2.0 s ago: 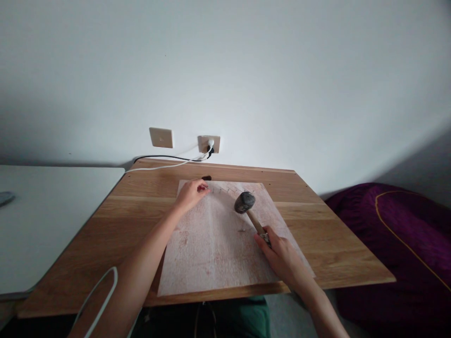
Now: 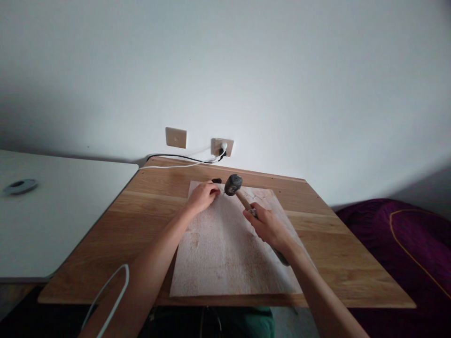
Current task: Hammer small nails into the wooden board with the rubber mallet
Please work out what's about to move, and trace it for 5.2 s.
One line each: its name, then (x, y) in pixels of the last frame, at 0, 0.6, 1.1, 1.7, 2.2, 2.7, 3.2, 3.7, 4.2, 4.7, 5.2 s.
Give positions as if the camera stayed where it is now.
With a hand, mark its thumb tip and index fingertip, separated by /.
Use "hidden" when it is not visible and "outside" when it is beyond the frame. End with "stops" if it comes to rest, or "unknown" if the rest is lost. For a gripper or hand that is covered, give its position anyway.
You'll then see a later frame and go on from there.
rubber mallet with black head: (252, 212) (263, 218) (271, 230) (271, 229) (271, 228) (271, 228) (272, 228) (247, 209) (240, 204) (233, 208) (237, 206)
small metal nail: (253, 236) (253, 236) (252, 236) (227, 201) (210, 191) stops
left hand: (218, 192)/(220, 194) (224, 195)/(220, 181) (253, 234)/(258, 238) (228, 203)/(234, 203) (210, 191)/(212, 190) (209, 192)/(213, 192) (211, 191)/(213, 192) (209, 192)/(211, 191) (211, 192)/(211, 192) (212, 196)/(209, 188) (212, 196)/(211, 188)
right hand: (246, 211)/(246, 216) (258, 219)/(258, 224) (266, 229)/(267, 234) (267, 229)/(265, 232) (267, 228)/(266, 233) (267, 228)/(265, 232) (267, 228)/(266, 232) (242, 211)/(243, 216) (234, 205)/(234, 209) (228, 209)/(228, 215) (230, 206)/(231, 211)

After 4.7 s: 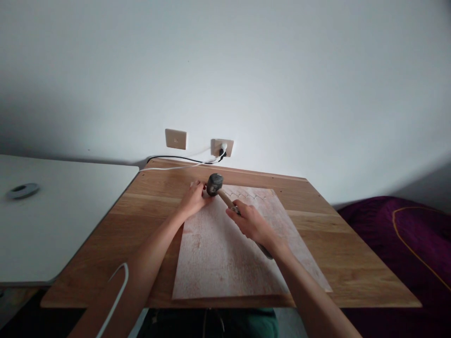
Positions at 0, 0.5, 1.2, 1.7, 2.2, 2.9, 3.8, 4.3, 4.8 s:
rubber mallet with black head: (235, 209) (239, 207) (263, 240) (255, 245) (253, 245) (253, 245) (251, 265) stops
pale wooden board: (238, 235) (238, 235) (238, 235) (238, 235) (238, 235) (240, 236) (233, 254) stops
left hand: (213, 197)/(210, 189) (213, 197)/(211, 189) (210, 193)/(211, 191) (211, 192)/(210, 186) (210, 192)/(211, 188) (213, 193)/(210, 186) (213, 206)/(203, 198) (218, 205)/(219, 200) (207, 179)/(207, 189)
right hand: (229, 210)/(230, 216) (232, 208)/(232, 212) (262, 231)/(258, 219) (251, 251)/(249, 235) (279, 245)/(275, 245) (283, 247)/(284, 250) (290, 274)/(288, 263) (262, 194)/(259, 195) (267, 188)/(263, 196)

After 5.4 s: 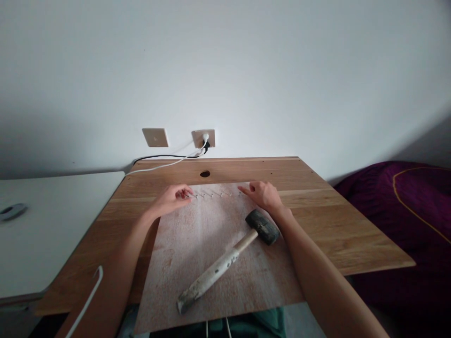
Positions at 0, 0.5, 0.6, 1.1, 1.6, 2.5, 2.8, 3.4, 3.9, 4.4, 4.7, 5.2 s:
small metal nail: (195, 196) (194, 195) (193, 195) (193, 195) (194, 200) (191, 219) stops
small metal nail: (203, 196) (203, 196) (203, 196) (203, 196) (203, 196) (203, 196) (203, 196) (203, 198) (209, 215) stops
small metal nail: (240, 193) (243, 191) (244, 191) (245, 191) (245, 192) (238, 194) (239, 191) (238, 194) (239, 193) (237, 192) (224, 209) (221, 216)
left hand: (193, 198)/(193, 196) (190, 198)/(191, 196) (190, 198)/(191, 195) (192, 197)/(193, 196) (199, 202)/(190, 203) (197, 196)/(201, 197) (199, 196)/(198, 198) (204, 199)/(203, 198) (203, 197)/(208, 196) (204, 195)/(207, 198) (204, 194)/(203, 197) (207, 191)/(203, 195)
right hand: (240, 186)/(252, 196) (245, 188)/(251, 197) (246, 188)/(251, 197) (247, 189)/(252, 196) (247, 189)/(251, 196) (236, 193)/(242, 200) (239, 189)/(242, 192) (239, 193)/(240, 194) (238, 194)/(238, 195) (242, 194)/(235, 194) (226, 209)/(223, 211) (226, 193)/(230, 193)

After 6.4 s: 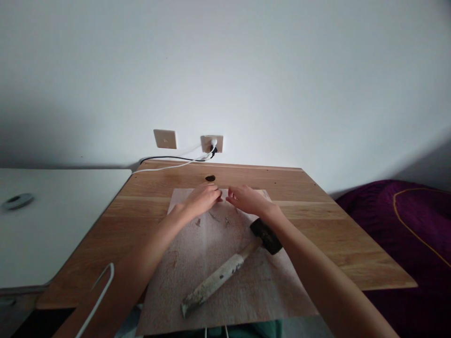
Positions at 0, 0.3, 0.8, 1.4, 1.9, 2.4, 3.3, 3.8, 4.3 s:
rubber mallet with black head: (239, 259) (239, 259) (239, 259) (239, 259) (239, 259) (239, 259) (257, 250) (177, 235) (129, 237)
pale wooden board: (222, 250) (222, 250) (222, 250) (222, 250) (222, 250) (222, 247) (240, 242) (180, 223) (145, 225)
small metal nail: (221, 198) (219, 192) (218, 225) (218, 225) (218, 225) (218, 225) hidden hidden hidden
small metal nail: (228, 199) (225, 202) (226, 207) (227, 215) (227, 215) (227, 215) hidden hidden hidden
left hand: (221, 199)/(217, 201) (220, 188)/(215, 193) (212, 210)/(202, 214) (202, 204)/(201, 208) (185, 231)/(184, 216) (158, 281)/(160, 251) (182, 272)/(185, 244) (97, 267)/(108, 248) (60, 259)/(55, 246)
right hand: (228, 198)/(229, 200) (224, 200)/(229, 202) (229, 198)/(226, 201) (231, 198)/(227, 202) (270, 209)/(267, 208) (296, 260)/(292, 242) (302, 265)/(294, 247) (233, 274)/(226, 250) (194, 268)/(190, 245)

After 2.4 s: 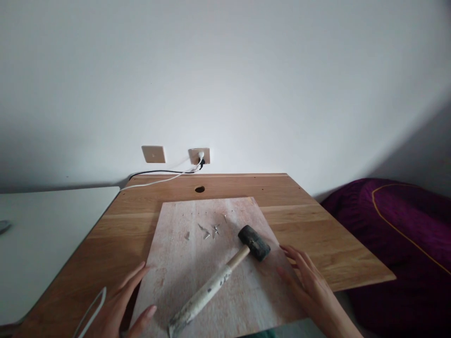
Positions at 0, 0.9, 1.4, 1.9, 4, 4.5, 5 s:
rubber mallet with black head: (227, 269) (245, 259) (165, 251) (115, 258) (225, 252) (234, 263) (236, 263)
pale wooden board: (211, 259) (228, 252) (169, 238) (131, 243) (209, 245) (215, 254) (220, 252)
left hand: (146, 304)/(148, 270) (171, 290)/(174, 259) (80, 295)/(92, 273) (38, 289)/(34, 275) (112, 260)/(138, 255) (129, 240)/(154, 241) (190, 215)/(195, 222)
right hand: (284, 265)/(279, 248) (288, 270)/(281, 253) (223, 286)/(215, 262) (183, 284)/(178, 261) (281, 241)/(273, 228) (283, 242)/(279, 242) (237, 270)/(228, 258)

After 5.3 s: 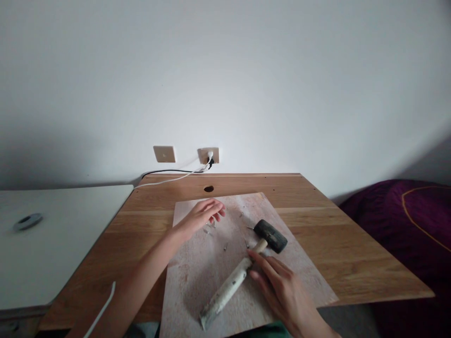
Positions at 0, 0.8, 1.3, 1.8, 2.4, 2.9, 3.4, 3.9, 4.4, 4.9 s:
rubber mallet with black head: (246, 264) (241, 265) (260, 285) (281, 292) (292, 257) (289, 257) (289, 255) (290, 257) (289, 257) (287, 253)
pale wooden board: (230, 252) (230, 252) (216, 255) stops
small metal nail: hidden (235, 229) (235, 229) (235, 229) (235, 229) (235, 231) (237, 228) (244, 189) (247, 202) (248, 203)
left hand: (225, 205)/(225, 212) (240, 208)/(237, 199) (233, 212)/(232, 202) (233, 213)/(232, 204) (232, 214)/(231, 204) (231, 229)/(242, 223) (231, 230)/(240, 231) (240, 195)/(246, 196) (245, 205)/(248, 206) (246, 207)/(248, 207)
right hand: (253, 271)/(244, 253) (242, 277)/(239, 255) (248, 284)/(249, 286) (279, 280)/(259, 271) (277, 250)/(274, 242) stops

